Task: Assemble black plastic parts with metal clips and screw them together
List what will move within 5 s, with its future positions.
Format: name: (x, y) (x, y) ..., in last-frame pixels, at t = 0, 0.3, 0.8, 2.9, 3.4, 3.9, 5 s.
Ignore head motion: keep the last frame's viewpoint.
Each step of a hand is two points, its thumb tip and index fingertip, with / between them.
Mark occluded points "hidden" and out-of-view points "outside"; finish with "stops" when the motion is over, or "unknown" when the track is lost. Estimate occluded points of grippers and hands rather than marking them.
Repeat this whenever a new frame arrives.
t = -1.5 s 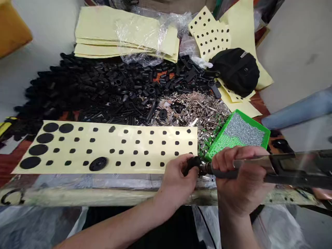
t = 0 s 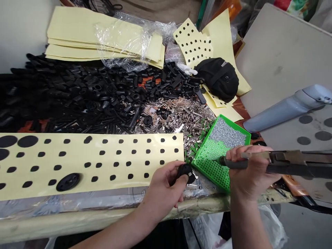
electric screwdriver: (278, 163) (270, 176) (257, 178) (227, 138) stops
black plastic part with round head and arm: (185, 172) (185, 173) (183, 177) (149, 182) (120, 195) outside outside
left hand: (189, 176)/(188, 166) (190, 178)/(191, 167) (187, 182)/(192, 175) (156, 198)/(163, 174) (109, 235)/(131, 195) outside/(1, 225) outside

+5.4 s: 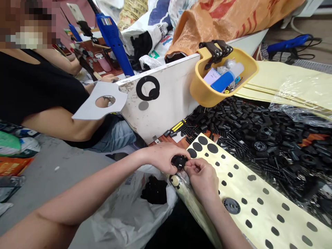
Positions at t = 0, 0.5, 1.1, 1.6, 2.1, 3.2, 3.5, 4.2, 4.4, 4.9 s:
black plastic part with round head and arm: (179, 162) (187, 153) outside outside outside outside outside outside outside outside
black ring-shaped adhesive pad: (186, 163) (197, 170) outside outside outside outside outside outside outside outside
left hand: (173, 169)/(188, 164) (191, 171)/(201, 156) outside/(306, 248) outside outside outside outside outside outside/(299, 246) outside
right hand: (188, 168)/(185, 168) (205, 174)/(202, 176) outside outside outside outside outside outside outside outside

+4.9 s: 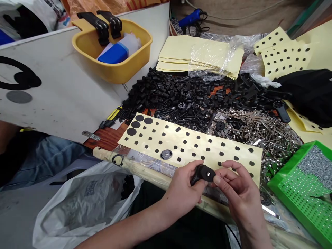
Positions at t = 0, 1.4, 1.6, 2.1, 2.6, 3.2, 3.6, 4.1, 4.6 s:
black plastic part with round head and arm: (201, 174) (199, 171) (199, 172) (198, 172) (196, 170) (197, 172) (197, 172) (196, 172) (194, 171)
black ring-shaped adhesive pad: (209, 174) (205, 171) (205, 171) (207, 174) (210, 173) (204, 172) (204, 173) (202, 171) (204, 175)
left hand: (206, 182)/(206, 163) (203, 180)/(204, 163) (204, 180)/(202, 163) (199, 177)/(201, 161) (202, 177)/(201, 160) (204, 179)/(205, 165) (203, 180)/(204, 166) (202, 179)/(202, 164) (194, 177)/(196, 158)
right hand: (216, 175)/(223, 166) (212, 171)/(219, 165) (213, 174)/(221, 166) (215, 174)/(222, 166) (219, 176)/(226, 166) (212, 173)/(220, 165) (211, 174)/(219, 167) (210, 172)/(218, 164) (212, 177)/(219, 170)

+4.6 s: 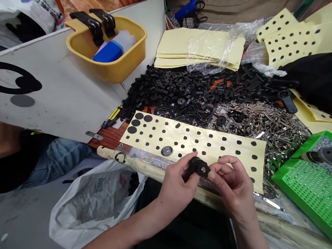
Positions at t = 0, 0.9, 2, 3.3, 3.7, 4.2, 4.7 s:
black plastic part with round head and arm: (194, 167) (198, 164) (193, 161) (193, 158) (206, 165) stops
black ring-shaped adhesive pad: (203, 169) (206, 171) (192, 181) (225, 173) (218, 166) (212, 164) (210, 164)
left hand: (195, 172)/(196, 154) (188, 168)/(197, 150) (185, 170)/(192, 149) (205, 165)/(194, 146) (214, 173)/(209, 157) stops
right hand: (212, 172)/(219, 164) (212, 172)/(215, 162) (204, 185)/(194, 186) (233, 175)/(240, 164) (225, 167)/(230, 158) (220, 165)/(227, 157) (218, 163)/(227, 154)

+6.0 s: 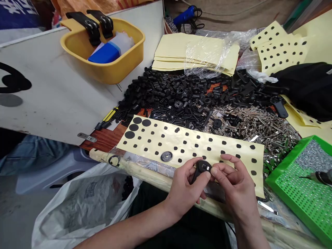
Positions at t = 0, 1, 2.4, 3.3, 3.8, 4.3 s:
black plastic part with round head and arm: (201, 168) (202, 170) (165, 190) (166, 187) (168, 180) (172, 170)
black ring-shaped adhesive pad: (205, 167) (203, 168) (166, 186) (170, 180) (172, 174) (174, 168)
left hand: (210, 173)/(205, 161) (205, 168)/(204, 162) (165, 186)/(171, 173) (162, 178)/(174, 168) (168, 170)/(173, 165) (174, 170)/(175, 162)
right hand: (213, 167)/(222, 158) (210, 167)/(221, 159) (172, 196)/(172, 185) (176, 176)/(177, 179) (177, 170)/(177, 171) (172, 175)/(176, 168)

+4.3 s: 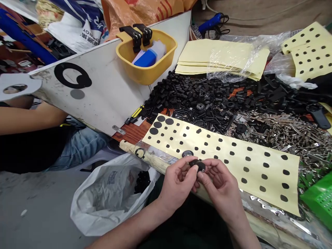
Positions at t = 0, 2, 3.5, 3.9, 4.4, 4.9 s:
round black plastic disc: (241, 129) (254, 127) (216, 148) (223, 153) (223, 156) (224, 159)
flat silver metal clip: hidden hidden (243, 147) (237, 158) (240, 163) (241, 163)
left hand: (200, 167)/(199, 160) (201, 167)/(208, 147) (213, 139)/(226, 143) (226, 156)/(228, 145) (224, 153)/(226, 146) (227, 157)/(229, 151)
right hand: (198, 171)/(201, 166) (243, 129)/(243, 129) (251, 142)/(251, 136) (245, 162)/(247, 156) (247, 168)/(248, 164) (252, 164)/(251, 164)

